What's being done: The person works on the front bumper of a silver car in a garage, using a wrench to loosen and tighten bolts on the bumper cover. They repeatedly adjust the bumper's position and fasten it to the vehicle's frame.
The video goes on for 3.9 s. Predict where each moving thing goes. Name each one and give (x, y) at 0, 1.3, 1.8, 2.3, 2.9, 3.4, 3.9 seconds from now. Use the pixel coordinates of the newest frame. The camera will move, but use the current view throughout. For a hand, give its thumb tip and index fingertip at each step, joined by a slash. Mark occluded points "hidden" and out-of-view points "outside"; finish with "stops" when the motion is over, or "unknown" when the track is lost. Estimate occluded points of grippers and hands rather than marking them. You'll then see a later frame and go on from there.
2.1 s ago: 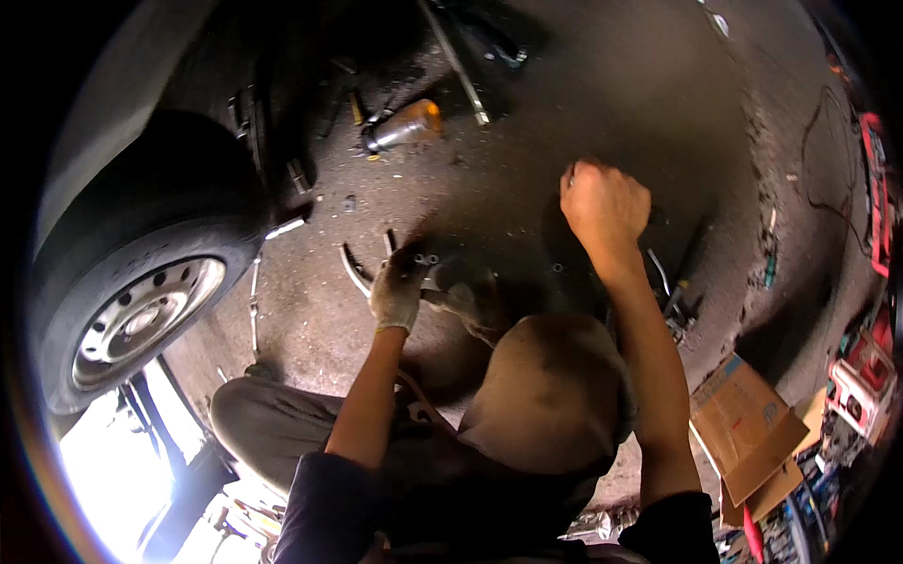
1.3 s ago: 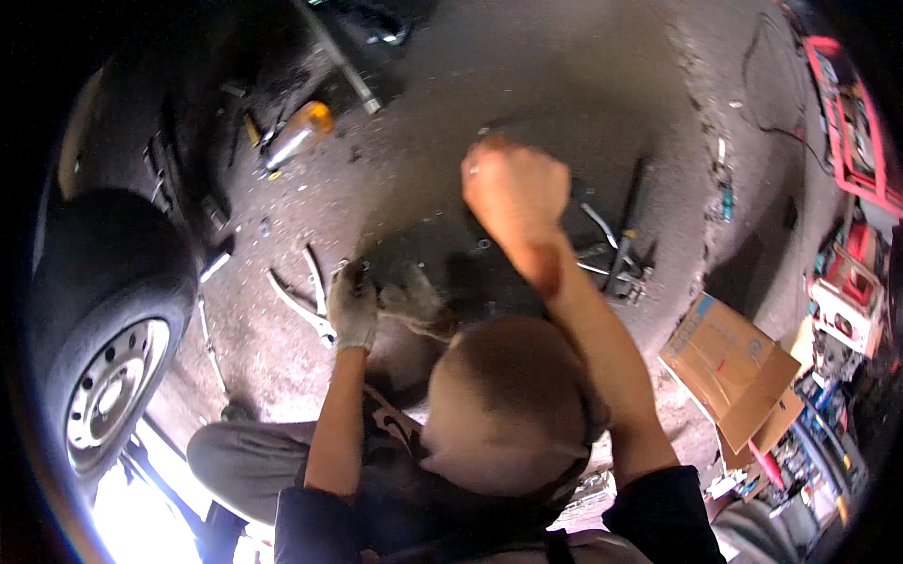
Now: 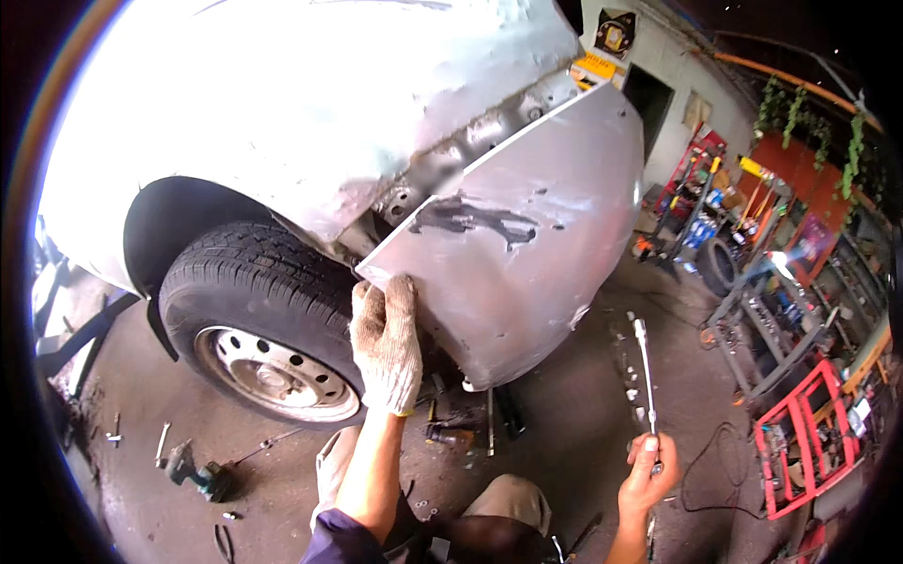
silver bumper cover with black scuff: (508, 247) (548, 265) (556, 266) (549, 264) (541, 261) (536, 259) (521, 257)
ratchet wrench with long extension: (649, 395) (566, 124) (569, 130) (567, 133) (690, 143) (585, 487) (557, 553)
left hand: (401, 283)/(406, 294) (470, 341)/(458, 316) (469, 346)/(462, 320) (468, 342)/(461, 312) (461, 338)/(449, 304) (464, 342)/(455, 307) (457, 340)/(450, 310)
right hand: (651, 438)/(640, 447) (595, 126)/(623, 121) (597, 111)/(631, 134) (594, 128)/(621, 141) (762, 158)/(775, 206) (604, 498)/(606, 501) (547, 546)/(550, 552)

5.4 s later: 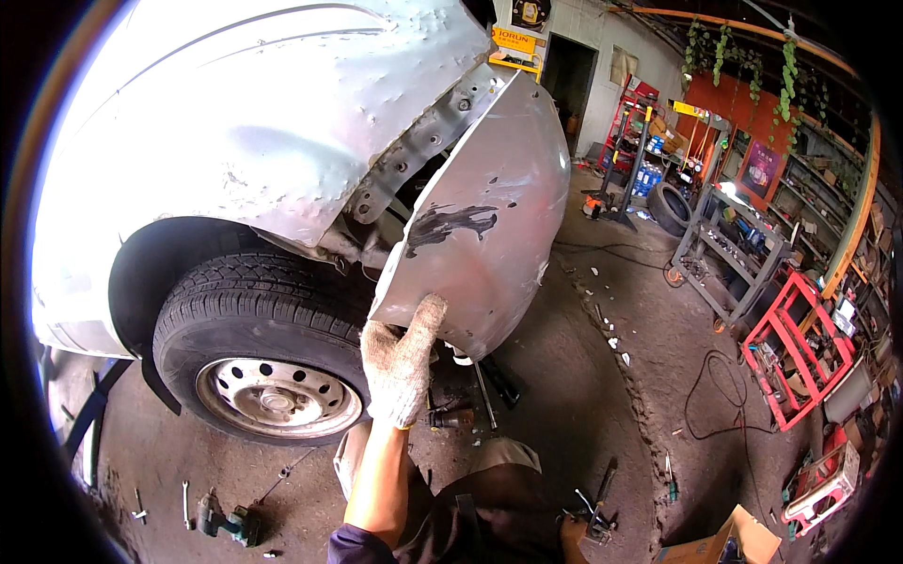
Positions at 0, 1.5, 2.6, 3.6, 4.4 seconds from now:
ratchet wrench with long extension: (586, 505) hidden hidden (567, 477) (531, 476)
left hand: (439, 301)/(431, 292) (431, 300)/(421, 283) (362, 262)/(354, 246) (414, 489)/(410, 486) (445, 497)/(441, 491)
right hand: (568, 513)/(573, 517) (555, 524)/(564, 523) (563, 523)/(567, 522) (566, 505)/(567, 503) (538, 514)/(540, 510)

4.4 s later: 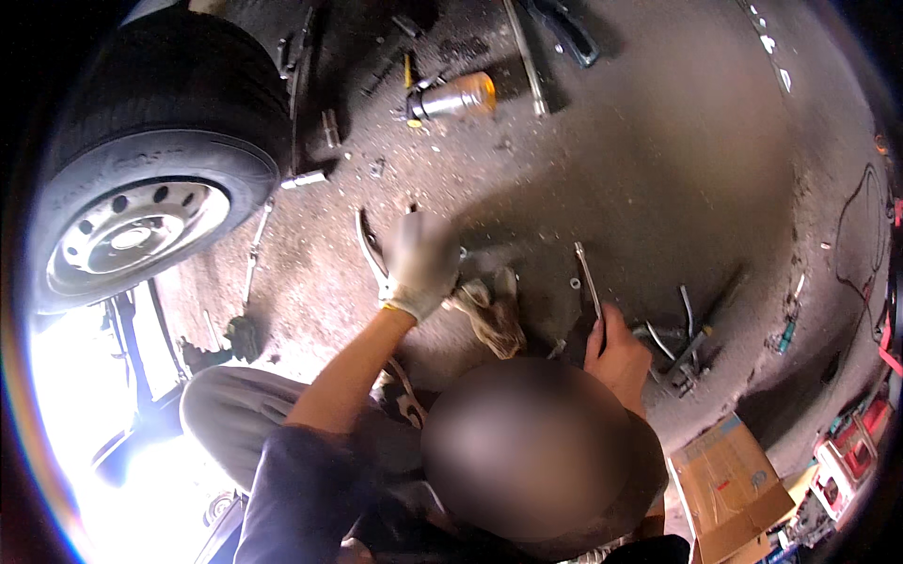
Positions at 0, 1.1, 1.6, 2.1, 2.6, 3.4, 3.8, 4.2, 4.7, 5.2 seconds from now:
ratchet wrench with long extension: (590, 285) (585, 275) (598, 267) (590, 272) (577, 283) stops
small metal nut: (574, 283) (574, 283) (574, 283) (574, 283) (574, 283) (587, 217) hidden hidden hidden hidden
left hand: (453, 251)/(449, 238) (399, 95)/(395, 91) (399, 48)/(395, 40) (433, 60)/(441, 66) (445, 235)/(446, 227) (413, 213)/(420, 198) unknown
right hand: (601, 326)/(607, 317) (573, 309)/(588, 319) (575, 301)/(585, 322) (575, 299)/(587, 318) (580, 289)/(595, 301) (583, 222)/(597, 217) unknown

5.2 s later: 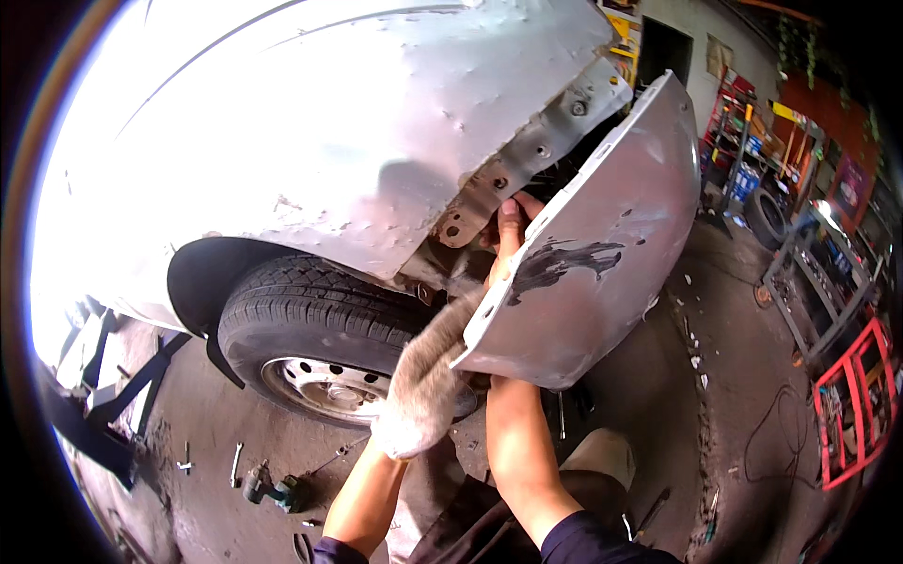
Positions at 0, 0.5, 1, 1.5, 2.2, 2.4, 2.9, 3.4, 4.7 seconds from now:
silver bumper cover with black scuff: (586, 268) (574, 253) stops
left hand: (480, 346)/(480, 300) (457, 267)/(461, 246) (463, 270)/(461, 245) (450, 260)/(461, 254) (463, 286)/(457, 254) (463, 278)/(457, 250) (446, 262)/(460, 254) (450, 267)/(458, 259) (457, 246)/(454, 236)
right hand: (501, 193)/(499, 190) (507, 217)/(516, 204) (509, 208)/(515, 202) (501, 207)/(506, 201) (488, 217)/(494, 212) (488, 218)/(494, 214) (488, 213)/(494, 210) (488, 218)/(494, 216) (526, 190)/(515, 189)

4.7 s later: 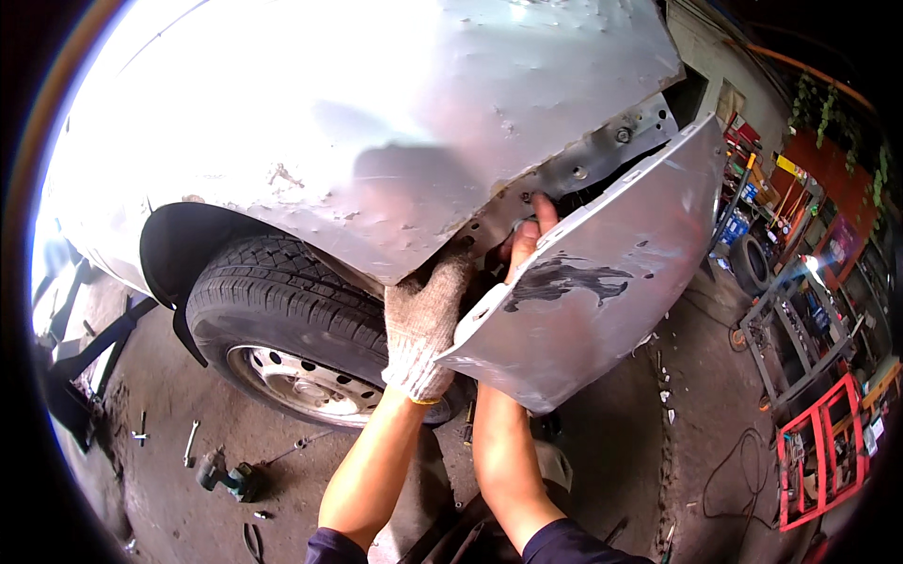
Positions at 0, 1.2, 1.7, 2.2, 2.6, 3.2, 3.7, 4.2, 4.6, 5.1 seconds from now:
ratchet wrench with long extension: hidden hidden hidden hidden hidden hidden hidden (535, 528) (535, 532) (542, 506)
short metal bolt: hidden hidden hidden hidden hidden (393, 332) (399, 372) (464, 437) (496, 465) (495, 460)
left hand: (468, 256)/(463, 243) (457, 264)/(464, 253) (455, 265)/(466, 262) (455, 269)/(467, 270) (458, 270)/(468, 267) (391, 347)/(391, 312) (405, 390)/(395, 351) (482, 455)/(489, 444) (489, 468)/(494, 457) (493, 473)/(495, 464)
right hand: (546, 207)/(532, 203) (520, 229)/(531, 215) (497, 242)/(532, 220) (516, 230)/(528, 213) (522, 230)/(522, 230) (465, 336)/(470, 316) (462, 441)/(472, 439) (490, 504)/(493, 507) (525, 545)/(534, 547) (553, 525)/(562, 527)

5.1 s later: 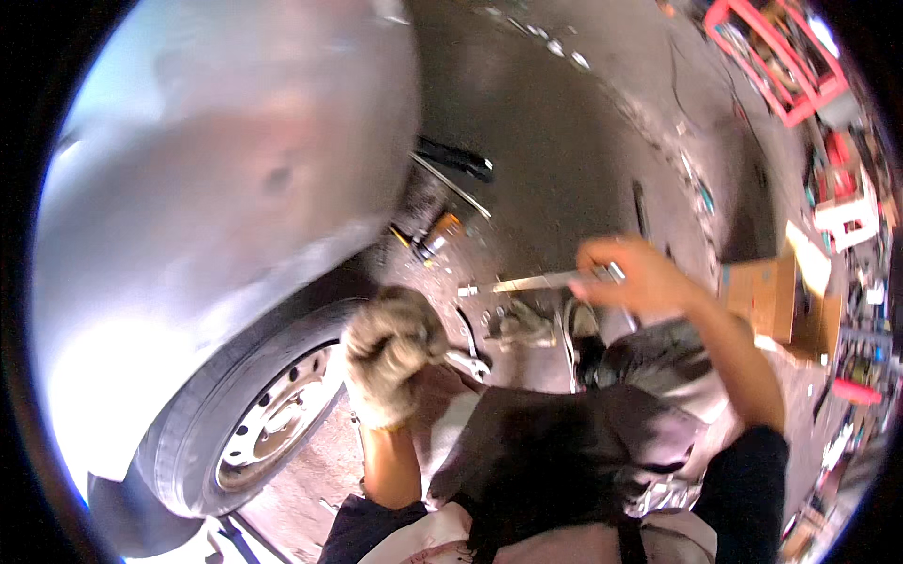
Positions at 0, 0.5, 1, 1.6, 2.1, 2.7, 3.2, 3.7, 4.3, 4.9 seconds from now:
silver bumper cover with black scuff: (233, 176) (233, 176) (233, 176) (233, 176) (372, 16) (398, 10) outside outside outside outside
ratchet wrench with long extension: (543, 281) (510, 420) outside hidden (56, 371) (50, 277) (55, 335) hidden (51, 280) hidden
short metal bolt: (382, 370) (230, 563) hidden hidden hidden hidden hidden hidden hidden hidden
left hand: (416, 363)/(416, 333) outside/(206, 524) unknown
right hand: (577, 296)/(590, 281) (602, 471)/(602, 423) outside/(454, 547) unknown

